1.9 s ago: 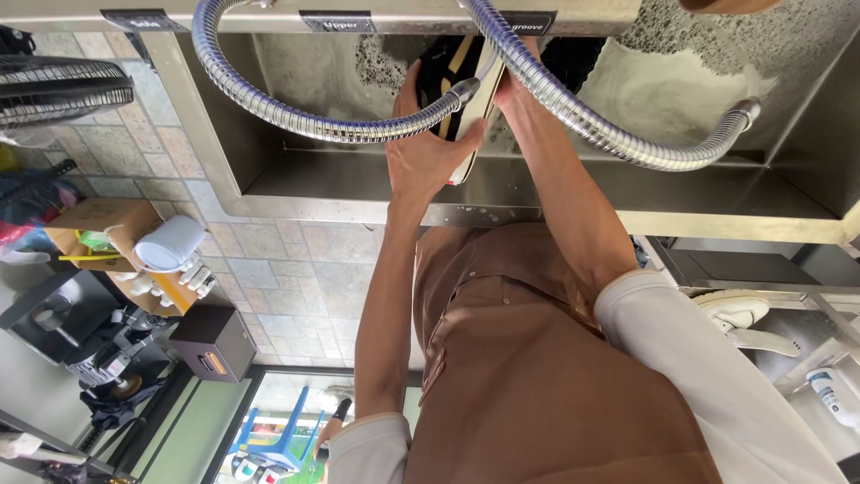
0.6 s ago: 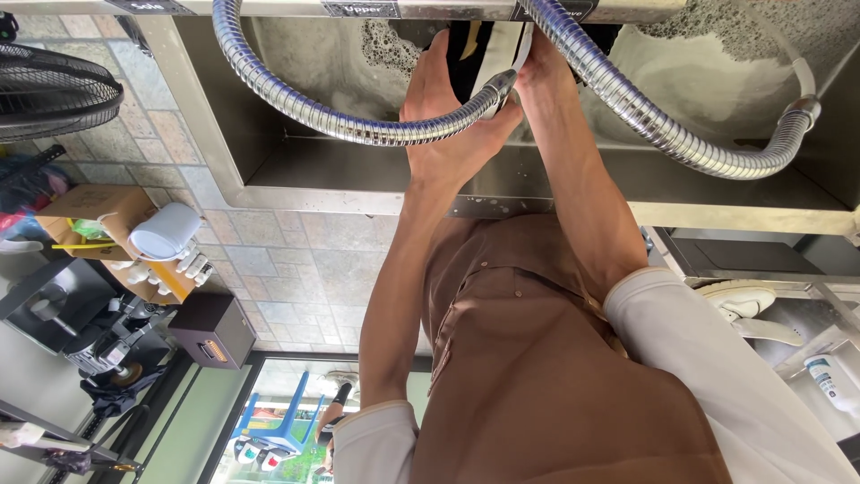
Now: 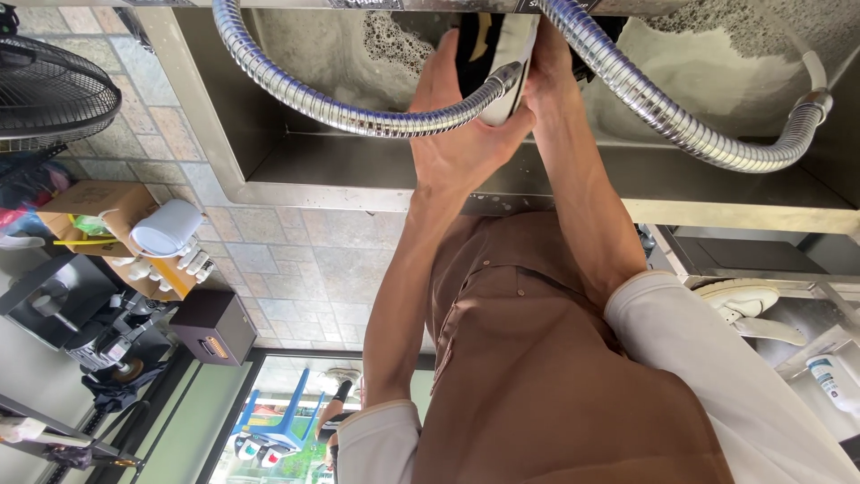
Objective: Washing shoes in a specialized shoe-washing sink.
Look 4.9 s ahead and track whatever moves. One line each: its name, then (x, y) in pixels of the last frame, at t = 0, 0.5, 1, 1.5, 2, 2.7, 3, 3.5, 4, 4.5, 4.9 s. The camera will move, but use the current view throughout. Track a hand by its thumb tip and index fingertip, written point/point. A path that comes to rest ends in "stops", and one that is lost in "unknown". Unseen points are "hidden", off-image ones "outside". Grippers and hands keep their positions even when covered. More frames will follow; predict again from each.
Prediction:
black sneaker with tan stripe and white sole: (494, 40) (486, 52) (494, 47) (494, 45) (500, 47) (495, 34) (505, 35) (515, 48) (502, 53) (506, 94) (508, 95)
left hand: (523, 97)/(456, 28) (512, 122)/(459, 69) (522, 111)/(458, 50) (539, 92)/(481, 36) (550, 87)/(473, 29) (531, 81)/(475, 22) (546, 87)/(489, 23) (562, 105)/(483, 40) (539, 120)/(481, 62) (527, 170)/(475, 139) (527, 170)/(477, 142)
right hand: outside/(507, 11) outside outside (547, 3)/(524, 2) (552, 0)/(531, 2) (537, 5)/(517, 7) (537, 2)/(514, 2) (542, 2)/outside outside outside (561, 2)/outside

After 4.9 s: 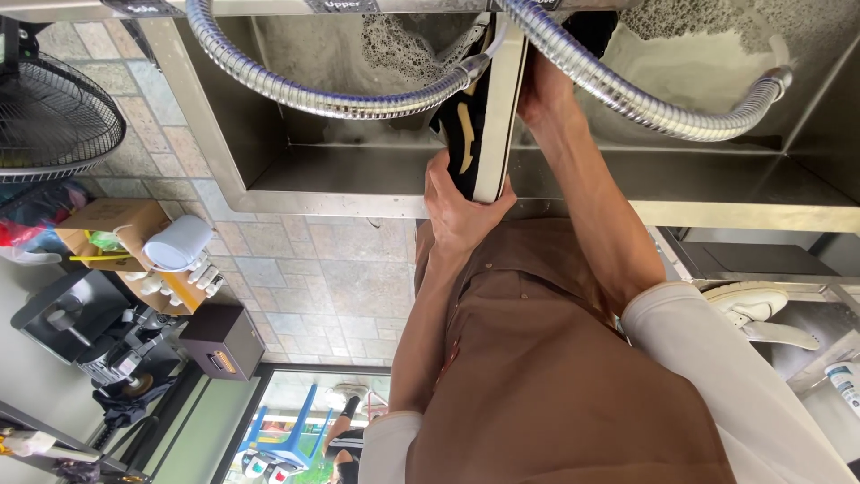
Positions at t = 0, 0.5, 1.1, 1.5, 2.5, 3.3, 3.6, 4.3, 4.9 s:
black sneaker with tan stripe and white sole: (484, 105) (475, 106) (475, 106) (475, 107) (463, 99) (486, 65) (470, 73) (470, 86) (523, 189)
left hand: (504, 175)/(452, 149) (496, 177)/(442, 144) (486, 183)/(441, 160) (488, 183)/(441, 153) (483, 165)/(425, 133) (515, 107)/(446, 60) (517, 73)/(446, 36) (521, 101)/(450, 63) (466, 253)/(435, 226)
right hand: (531, 17)/(506, 16) (522, 25)/(503, 22) (516, 16)/(480, 11) (529, 11)/(486, 25) (504, 34)/(490, 38) (530, 19)/(515, 21) (546, 27)/(528, 27) (530, 30)/(504, 28) (627, 145)/(549, 134)

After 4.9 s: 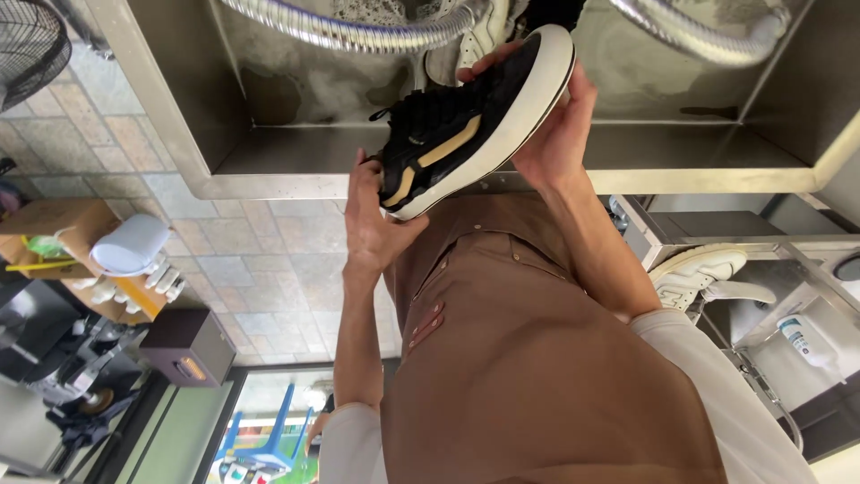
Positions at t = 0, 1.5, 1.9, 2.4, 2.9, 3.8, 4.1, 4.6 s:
black sneaker with tan stripe and white sole: (477, 124) (386, 380) (388, 341) (397, 181) (389, 121) stops
left hand: (424, 206)/(387, 173) (323, 365)/(274, 388) (322, 341)/(282, 353) (385, 253)/(351, 233) (406, 192)/(366, 181) stops
right hand: (580, 59)/(499, 54) outside/(495, 325) (409, 447)/(496, 279) (438, 171)/(460, 92) (436, 49)/(414, 50) (433, 35)/(411, 37) (427, 33)/(411, 42) (434, 35)/(408, 35)

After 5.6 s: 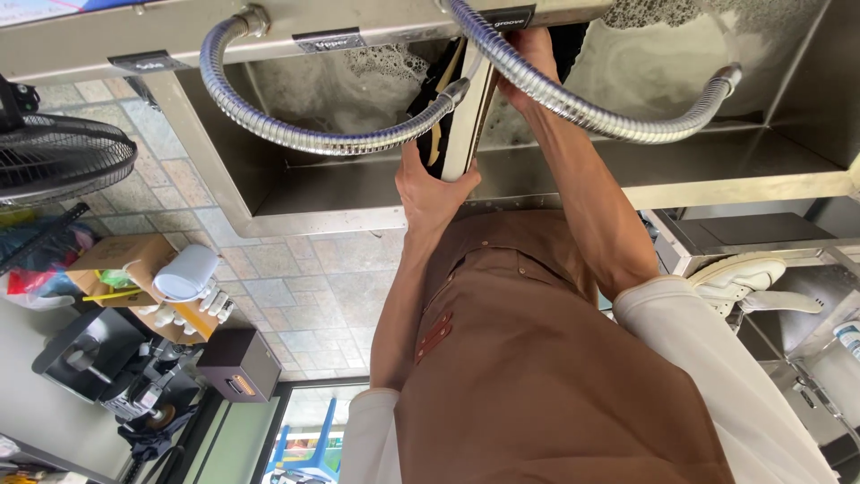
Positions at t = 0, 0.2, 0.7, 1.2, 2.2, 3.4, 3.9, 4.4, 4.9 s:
black sneaker with tan stripe and white sole: (454, 102) (448, 100) (449, 91) (467, 85) (478, 71) (459, 82) (470, 97) (472, 114) (470, 113)
left hand: (473, 161)/(425, 124) (465, 160)/(432, 132) (469, 133)/(424, 111) (494, 108)/(447, 75) (440, 88)/(441, 89) (425, 43)/(430, 49) (437, 138)/(438, 127) (443, 156)/(443, 163) (437, 153)/(445, 158)
right hand: (506, 13)/(487, 21) (496, 7)/(471, 6) (496, 86)/(494, 26) (541, 7)/(515, 4) outside (524, 2)/outside (523, 11)/(493, 5) (513, 16)/(488, 14) (510, 19)/(489, 27)

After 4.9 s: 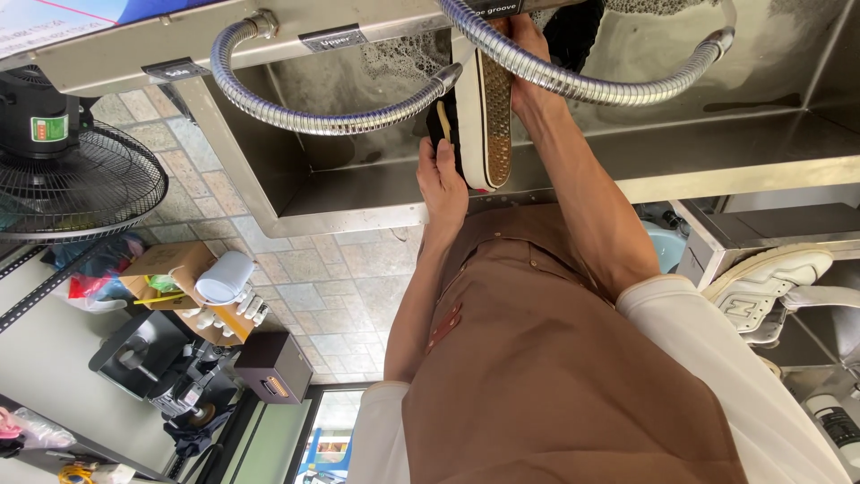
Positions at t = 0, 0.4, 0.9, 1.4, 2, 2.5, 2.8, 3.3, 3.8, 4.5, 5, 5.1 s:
black sneaker with tan stripe and white sole: (476, 102) (470, 100) (487, 106) (485, 97) (476, 105) (523, 170) (539, 213) (472, 238) (430, 189) (467, 165) (456, 119) (453, 112)
left hand: (443, 142)/(452, 147) (434, 130)/(444, 137) (440, 137)/(456, 139) (442, 131)/(437, 116) (434, 130)/(428, 122) (443, 200)/(445, 217) (441, 233)/(440, 249) (373, 234)/(378, 248) (372, 196)/(386, 194) (375, 182)/(428, 175) (444, 186)/(404, 162) (438, 179)/(403, 159)
right hand: (513, 8)/(493, 18) (519, 10)/(494, 14) (525, 12)/(505, 9) (537, 9)/(509, 8) (531, 25)/(496, 29) (602, 125)/(589, 89) (641, 182)/(644, 135) (568, 248)/(584, 188) (468, 252)/(502, 149) (555, 117)/(477, 86) (528, 50)/(489, 31) (514, 44)/(494, 23)

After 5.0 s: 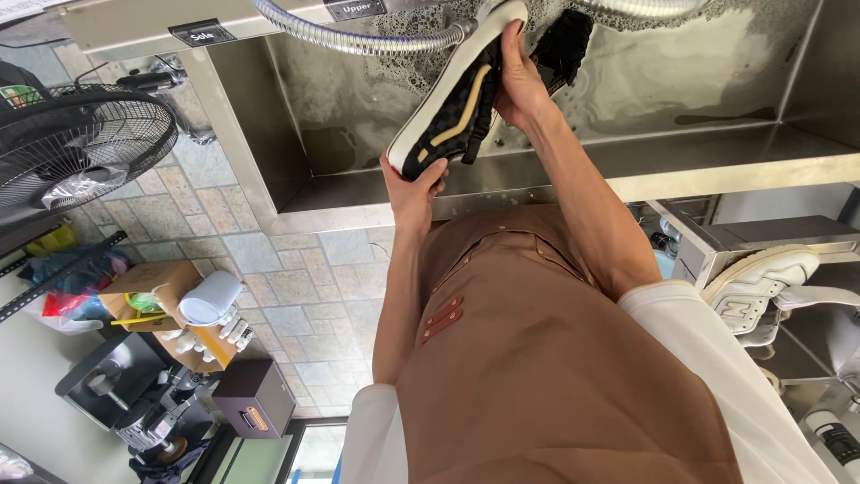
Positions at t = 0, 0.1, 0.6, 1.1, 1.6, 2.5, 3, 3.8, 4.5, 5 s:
black sneaker with tan stripe and white sole: (454, 97) (451, 90) (432, 68) (431, 48) (440, 31) (488, 14) (545, 33) outside outside outside
left hand: (442, 160)/(403, 141) (437, 153)/(403, 137) (411, 126)/(376, 101) (398, 91)/(360, 47) (401, 45)/outside (433, 21)/outside (475, 52)/outside outside outside outside
right hand: (521, 24)/(485, 20) (508, 21)/(489, 14) outside outside outside outside (639, 26)/outside outside outside outside

